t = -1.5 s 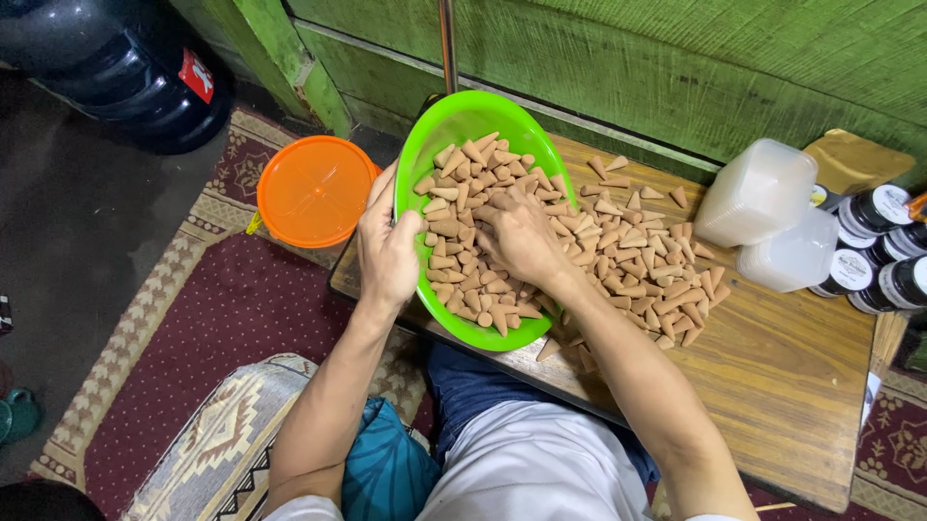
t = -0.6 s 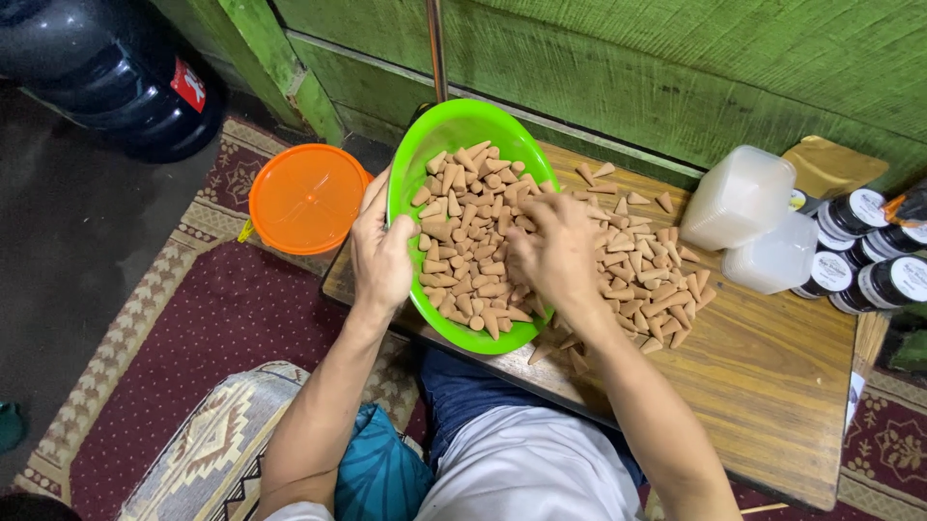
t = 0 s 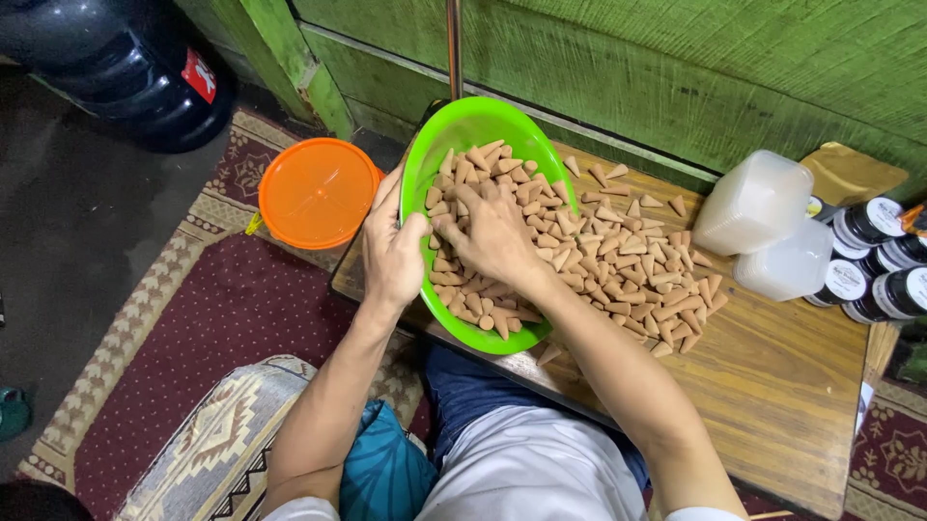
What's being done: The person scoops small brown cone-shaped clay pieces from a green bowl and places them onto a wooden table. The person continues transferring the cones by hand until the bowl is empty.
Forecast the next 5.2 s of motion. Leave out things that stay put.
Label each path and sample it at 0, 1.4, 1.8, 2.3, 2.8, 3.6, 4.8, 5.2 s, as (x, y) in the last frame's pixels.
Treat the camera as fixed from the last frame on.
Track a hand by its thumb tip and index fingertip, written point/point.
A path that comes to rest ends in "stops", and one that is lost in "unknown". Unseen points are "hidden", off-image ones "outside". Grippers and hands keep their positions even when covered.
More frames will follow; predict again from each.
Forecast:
right hand: (440, 223)/(447, 201) (431, 231)/(440, 220) (573, 219)/(586, 213) (536, 255)/(537, 242) (584, 244)/(590, 236) (495, 316)/(481, 303) (519, 301)/(529, 293) (532, 282)/(537, 263)

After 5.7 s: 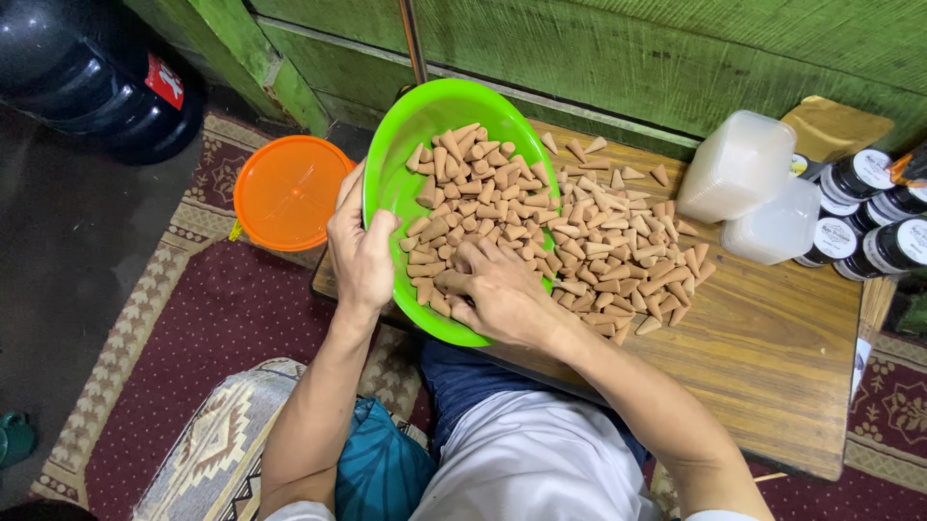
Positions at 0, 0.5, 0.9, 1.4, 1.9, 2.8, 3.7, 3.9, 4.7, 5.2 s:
green plastic bowl: (462, 211) (464, 212) (463, 213) (464, 214) (463, 212) (464, 206) (446, 203) (447, 203) (441, 208) (443, 216)
bunch of small brown clay cones: (478, 220) (478, 221) (477, 220) (478, 221) (479, 219) (486, 218) (466, 215) (467, 215) (456, 219) (456, 230)
left hand: (393, 220)/(392, 161) (396, 221)/(393, 159) (395, 220)/(395, 161) (395, 220)/(393, 161) (397, 218)/(391, 157) (396, 215)/(389, 155) (383, 211)/(373, 147) (383, 211)/(372, 148) (377, 212)/(368, 152) (375, 222)/(365, 159)
right hand: (449, 304)/(454, 296) (459, 310)/(454, 290) (462, 309)/(455, 300) (457, 308)/(443, 287) (466, 292)/(458, 286) (526, 317)/(560, 257) (537, 315)/(538, 302) (536, 304)/(540, 295) (515, 223)/(524, 212) (403, 185)/(396, 161)

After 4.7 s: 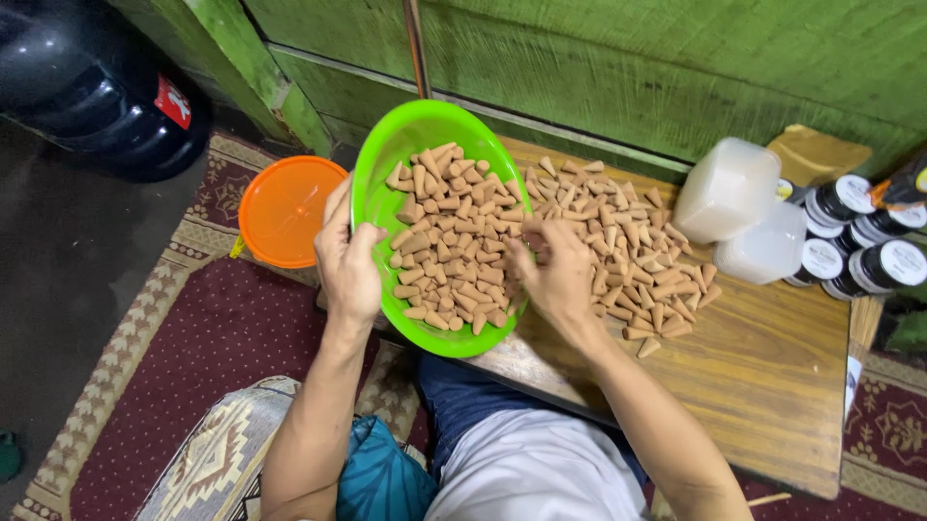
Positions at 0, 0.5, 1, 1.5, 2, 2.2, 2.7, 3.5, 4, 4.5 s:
right hand: (512, 244)/(520, 234) (405, 207)/(398, 183) (405, 221)/(412, 200) (415, 205)/(424, 200) (538, 223)/(550, 204) (472, 212)/(471, 199) (441, 210)/(445, 196) (518, 216)/(521, 200) (437, 207)/(438, 181) (433, 209)/(431, 198)

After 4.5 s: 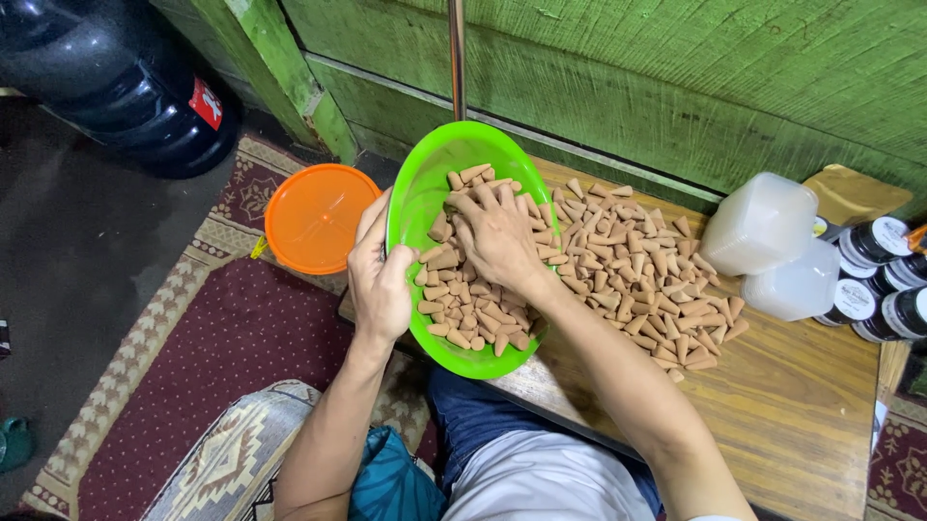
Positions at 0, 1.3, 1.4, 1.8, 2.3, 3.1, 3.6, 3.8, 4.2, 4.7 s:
green plastic bowl: (474, 250) (472, 251) (470, 251) (473, 245) (476, 246) (486, 243) (486, 243) (471, 240) (469, 235) (472, 231)
bunch of small brown clay cones: (485, 260) (479, 263) (478, 265) (480, 260) (485, 259) (493, 258) (493, 256) (478, 253) (476, 247) (474, 241)
right hand: (456, 223)/(455, 211) (484, 215)/(473, 215) (483, 216)/(468, 215) (535, 233)/(528, 225) (568, 248)/(577, 233) (545, 231)/(551, 217) (514, 260)/(517, 227) (538, 239)/(545, 223) (471, 316)/(470, 264) (523, 257)/(535, 226)

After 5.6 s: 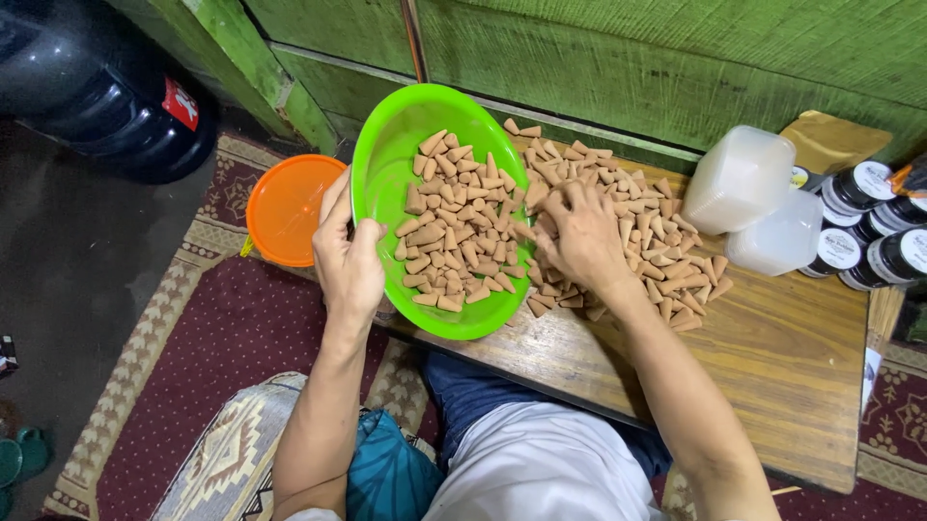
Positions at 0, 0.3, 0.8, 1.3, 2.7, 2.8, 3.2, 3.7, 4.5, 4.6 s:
right hand: (537, 237)/(542, 212) (490, 246)/(477, 209) (505, 249)/(493, 212) (450, 262)/(440, 202) (491, 234)/(494, 214) (485, 239)/(483, 223) (488, 229)/(497, 225) (474, 226)/(476, 206) (486, 232)/(485, 206) (477, 242)/(471, 218)

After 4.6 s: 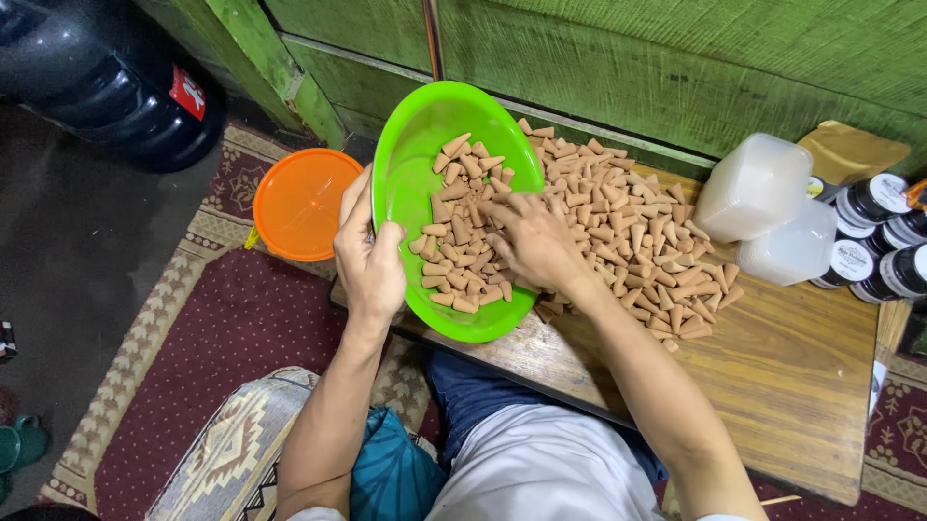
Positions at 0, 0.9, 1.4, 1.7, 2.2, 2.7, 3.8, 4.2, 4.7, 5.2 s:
right hand: (488, 241)/(482, 217) (512, 257)/(526, 249) (508, 246)/(516, 242) (538, 262)/(541, 250) (547, 271)/(551, 250) (473, 305)/(472, 279) (424, 305)/(423, 270) (430, 303)/(419, 287) (483, 309)/(477, 302) (534, 276)/(549, 271)

